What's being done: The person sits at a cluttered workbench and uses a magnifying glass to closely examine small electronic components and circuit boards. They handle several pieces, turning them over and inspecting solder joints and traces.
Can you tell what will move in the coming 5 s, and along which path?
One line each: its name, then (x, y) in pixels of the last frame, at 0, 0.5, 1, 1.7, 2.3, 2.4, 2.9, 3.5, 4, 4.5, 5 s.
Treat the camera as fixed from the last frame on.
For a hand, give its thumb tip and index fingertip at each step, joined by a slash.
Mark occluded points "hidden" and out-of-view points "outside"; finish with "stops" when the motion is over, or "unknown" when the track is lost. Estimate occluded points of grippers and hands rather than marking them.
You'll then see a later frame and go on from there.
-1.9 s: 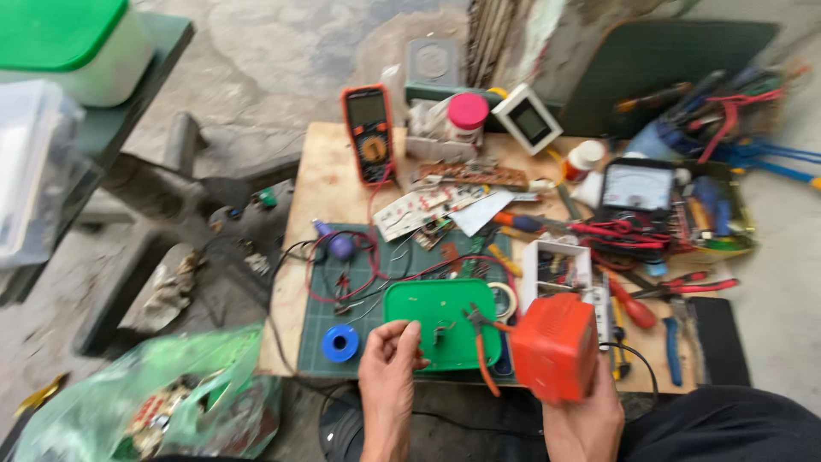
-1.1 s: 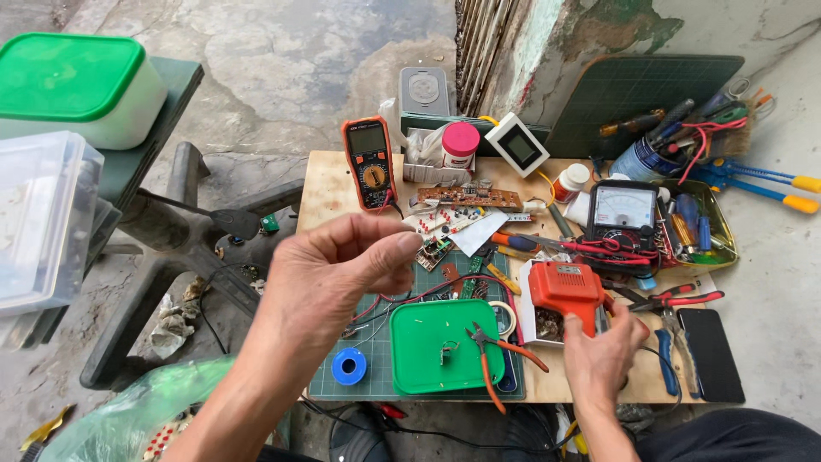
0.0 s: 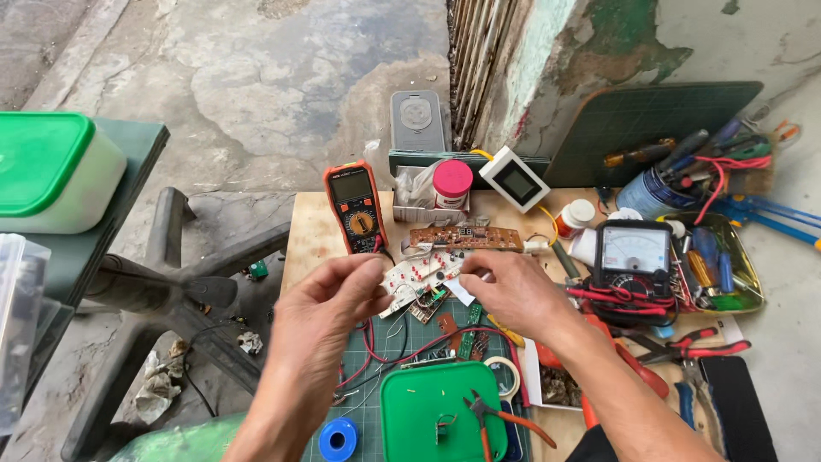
magnifying glass with blue handle: (504, 390) (504, 390) (504, 362) (516, 282) (521, 290) (521, 281) (491, 291) (457, 323) stops
left hand: (380, 265)/(385, 262) (454, 272)/(456, 252) (429, 298)/(431, 280) (434, 295)/(436, 275) (442, 292)/(442, 272) (438, 293)/(439, 271) (434, 296)/(431, 276) (448, 302)/(435, 279) stops
right hand: (462, 277)/(461, 285) (513, 361)/(505, 357) (502, 358)/(506, 360) (520, 253)/(522, 228) (506, 292)/(499, 258) (509, 280)/(496, 255) (492, 286)/(474, 278) (455, 318)/(431, 296) stops

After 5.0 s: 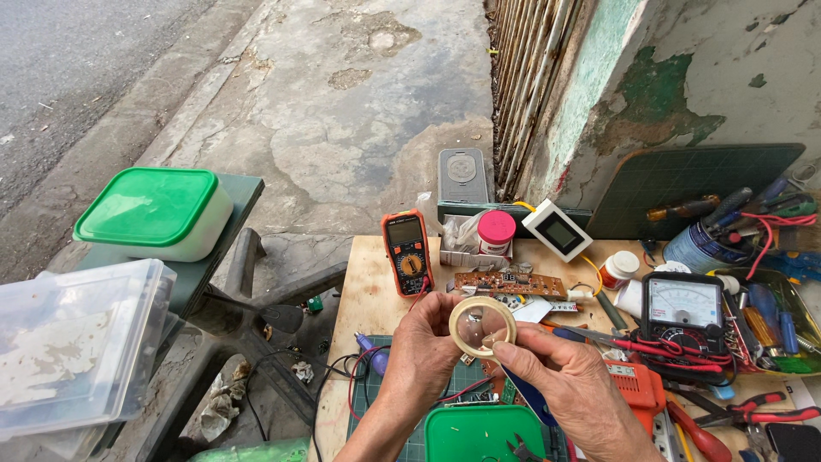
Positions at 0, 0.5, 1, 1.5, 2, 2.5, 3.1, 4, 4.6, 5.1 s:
magnifying glass with blue handle: (498, 349) (498, 350) (498, 351) (497, 351) (497, 351) (497, 351) (525, 323) (534, 361) (525, 381) (531, 401)
left hand: (492, 332)/(476, 311) (490, 334)/(476, 312) (487, 335)/(475, 315) (489, 334)/(473, 316) (489, 335)/(473, 316) (488, 334)/(474, 315) (468, 321)/(469, 305) (408, 343)/(415, 333) (445, 449)/(445, 438) outside/(484, 456)
right hand: (497, 349)/(479, 330) (496, 351)/(479, 332) (495, 350)/(480, 336) (496, 351)/(477, 339) (496, 351)/(477, 335) (498, 351)/(481, 336) (523, 321)/(505, 315) (549, 377)/(545, 358) (538, 403)/(535, 365) (541, 458)/(528, 444)

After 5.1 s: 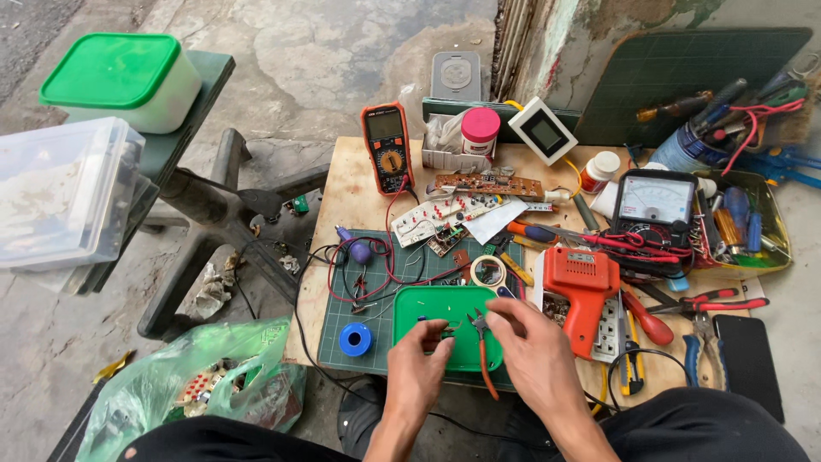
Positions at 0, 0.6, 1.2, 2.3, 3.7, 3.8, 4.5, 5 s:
small circuit board with short wires: (445, 334) (470, 349) (472, 348) (450, 336) (459, 341) (459, 341) (461, 343) (452, 343)
left hand: (450, 339)/(448, 327) (465, 354)/(461, 343) (466, 351)/(466, 343) (438, 344)/(438, 346) (447, 349)/(445, 348) (447, 351)/(444, 348) (448, 354)/(445, 348) (435, 344)/(445, 342)
right hand: (492, 317)/(484, 310) (487, 352)/(478, 342) (486, 356)/(479, 346) (467, 350)/(458, 325) (480, 344)/(464, 333) (480, 344)/(463, 333) (481, 342)/(468, 333) (474, 353)/(465, 335)

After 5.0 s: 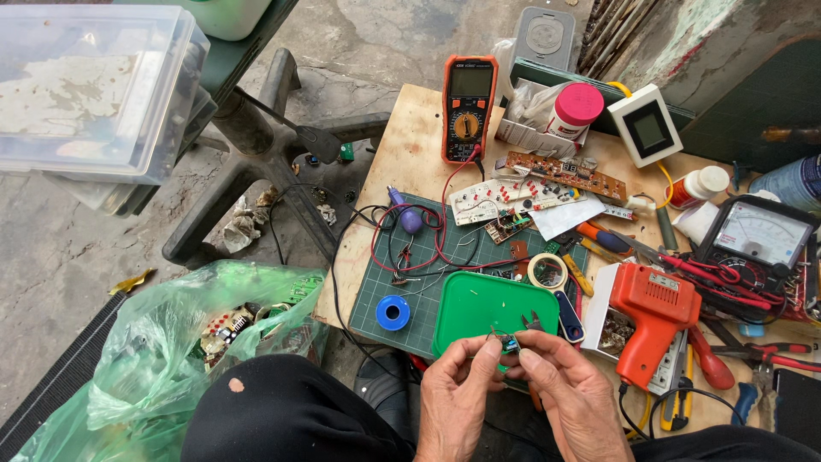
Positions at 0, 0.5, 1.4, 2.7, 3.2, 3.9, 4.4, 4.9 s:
right hand: (529, 359)/(519, 337) (522, 364)/(515, 337) (514, 367)/(510, 339) stops

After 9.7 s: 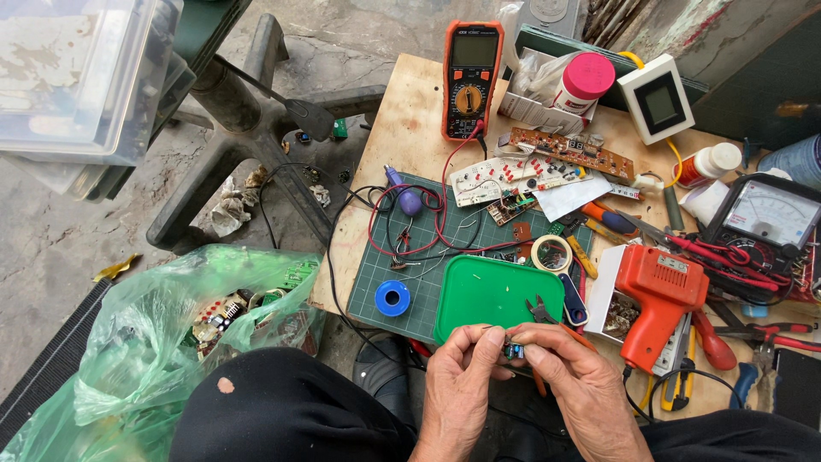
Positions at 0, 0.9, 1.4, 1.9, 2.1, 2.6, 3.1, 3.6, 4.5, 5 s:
small circuit board with short wires: (513, 350) (505, 348) (504, 347) (502, 346) (513, 332) (454, 316) (365, 188) hidden hidden hidden
rectangular circuit board with green parts: (512, 205) (512, 205) (512, 205) (512, 205) (512, 205) (512, 205) (512, 205) (512, 205) (515, 206) (570, 193)
left hand: (497, 333)/(504, 338) (499, 324)/(506, 328) (498, 324)/(506, 330) (492, 322)/(502, 330) (502, 324)/(509, 317) (439, 310)/(451, 298) (374, 201)/(376, 210) (303, 170)/(305, 169) (506, 224)/(485, 214) (544, 218)/(524, 206)
right hand: (532, 351)/(513, 340) (517, 364)/(515, 347) (516, 364)/(513, 348) (516, 361)/(510, 343) (525, 344)/(523, 329) (500, 339)/(496, 314) (607, 292)/(605, 266) (616, 219)/(617, 207) (614, 221)/(612, 207) (607, 185)/(597, 200)

